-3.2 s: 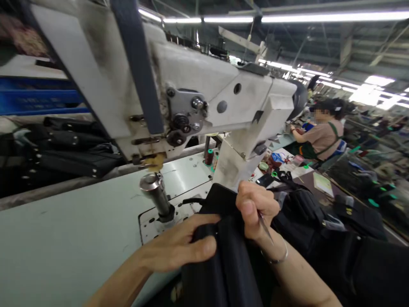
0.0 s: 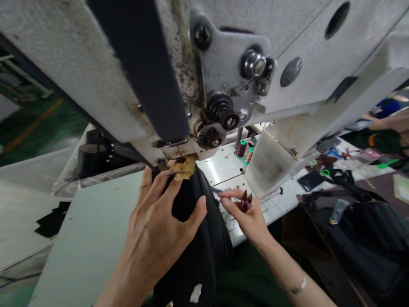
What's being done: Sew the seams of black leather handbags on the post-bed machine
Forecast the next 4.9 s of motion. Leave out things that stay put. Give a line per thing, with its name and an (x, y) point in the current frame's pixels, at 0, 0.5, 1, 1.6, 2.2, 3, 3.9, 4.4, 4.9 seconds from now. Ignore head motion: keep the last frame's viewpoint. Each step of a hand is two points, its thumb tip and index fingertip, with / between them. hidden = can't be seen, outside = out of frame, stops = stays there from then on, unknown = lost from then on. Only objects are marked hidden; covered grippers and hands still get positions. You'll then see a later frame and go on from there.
black leather handbag: (195, 246) (197, 243) (203, 238) (203, 240) (205, 238) (204, 239) (198, 239) (204, 210) (201, 211)
pink thread snips: (244, 203) (215, 178) (226, 165) (219, 177) (227, 166) (214, 172) (245, 235) (239, 219) (232, 233)
left hand: (201, 193)/(189, 170) (202, 193)/(190, 168) (204, 192)/(192, 173) (204, 193)/(193, 176) (202, 191)/(190, 169) (203, 191)/(192, 173) (203, 185)/(191, 165) (217, 214)/(186, 181) (213, 209)/(185, 177)
right hand: (223, 202)/(220, 200) (202, 173)/(195, 170) (211, 177)/(209, 178) (213, 177)/(215, 175) (202, 187)/(202, 175) (200, 182)/(210, 183) (232, 233)/(234, 253) (226, 222)/(230, 234) (220, 232)/(205, 235)

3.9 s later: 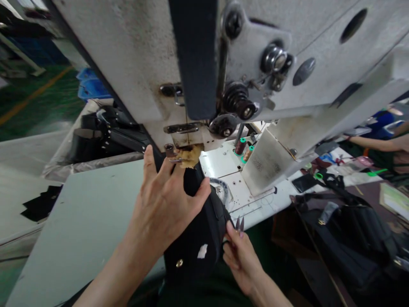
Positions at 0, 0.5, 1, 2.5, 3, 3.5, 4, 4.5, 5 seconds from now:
black leather handbag: (195, 229) (201, 202) (199, 202) (196, 204) (197, 188) (195, 185) (194, 181) (187, 188) (174, 193)
pink thread snips: (240, 229) (234, 214) (227, 226) (214, 207) (215, 202) (216, 197) (213, 193) (206, 209) (211, 181)
left hand: (204, 177)/(193, 157) (215, 206)/(187, 171) (212, 200)/(186, 167) (202, 169)/(192, 160) (207, 187)/(187, 165) (202, 179)/(186, 157) (198, 169)/(187, 157) (183, 185)/(187, 171) (170, 180)/(180, 173)
right hand: (227, 226)/(227, 245) (222, 216)/(225, 227) (215, 224)/(200, 227) (204, 196)/(203, 212) unknown

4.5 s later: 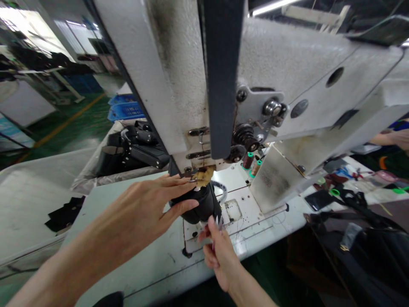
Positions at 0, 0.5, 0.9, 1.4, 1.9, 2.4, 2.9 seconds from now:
black leather handbag: (199, 205) (188, 209) (187, 205) (195, 205) (197, 204) (194, 208) (188, 209)
pink thread snips: (216, 226) (222, 198) (221, 194) (224, 194) (228, 204) (222, 204) (214, 191)
left hand: (196, 201)/(199, 187) (184, 197)/(193, 189) (182, 198)/(193, 191) (181, 212)/(196, 204) (163, 215)/(197, 202) (168, 215)/(198, 197) (173, 204)/(189, 190)
right hand: (209, 217)/(206, 238) (193, 198)/(212, 202) (193, 198)/(212, 203) (201, 199)/(211, 197) (205, 202)/(212, 189) (202, 201)/(210, 186) (194, 191)/(204, 181)

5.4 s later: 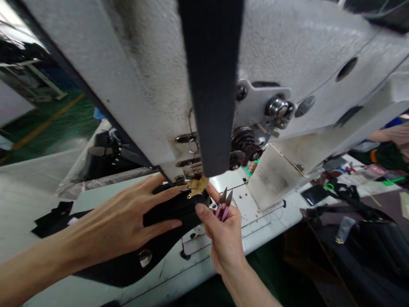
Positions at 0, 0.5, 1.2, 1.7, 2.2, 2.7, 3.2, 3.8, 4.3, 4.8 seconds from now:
black leather handbag: (150, 235) (140, 239) (140, 247) (140, 251) (138, 252) (136, 254) (118, 235) (111, 229) (114, 228) (141, 232)
pink thread snips: (223, 206) (217, 203) (228, 214) (222, 203) (214, 203) (213, 203) (216, 204) (217, 210) (222, 201) (220, 199)
right hand: (197, 205)/(205, 185) (194, 200)/(202, 183) (210, 210)/(203, 205) (216, 201)/(194, 198) (207, 197)/(192, 196) (207, 196)/(193, 195) (211, 198)/(193, 194) (199, 215)/(210, 201) (196, 200)/(208, 203) (200, 200)/(207, 200)

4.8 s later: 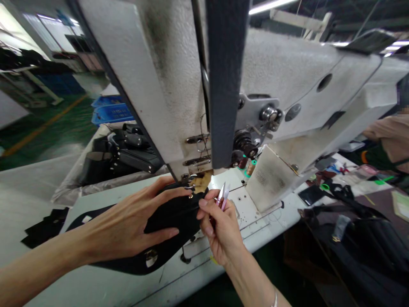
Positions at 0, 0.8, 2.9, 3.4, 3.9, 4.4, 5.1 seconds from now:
black leather handbag: (147, 230) (138, 230) (142, 229) (146, 233) (154, 236) (164, 240) (167, 242)
pink thread snips: (221, 198) (224, 208) (221, 193) (222, 193) (222, 192) (227, 201) (223, 189)
left hand: (174, 219)/(187, 191) (171, 214)/(195, 204) unknown
right hand: (202, 199)/(208, 199) (203, 204)/(211, 198) (201, 196)/(207, 187) (202, 197)/(205, 186) (202, 194)/(202, 186) (203, 199)/(203, 193) (204, 193)/(207, 191)

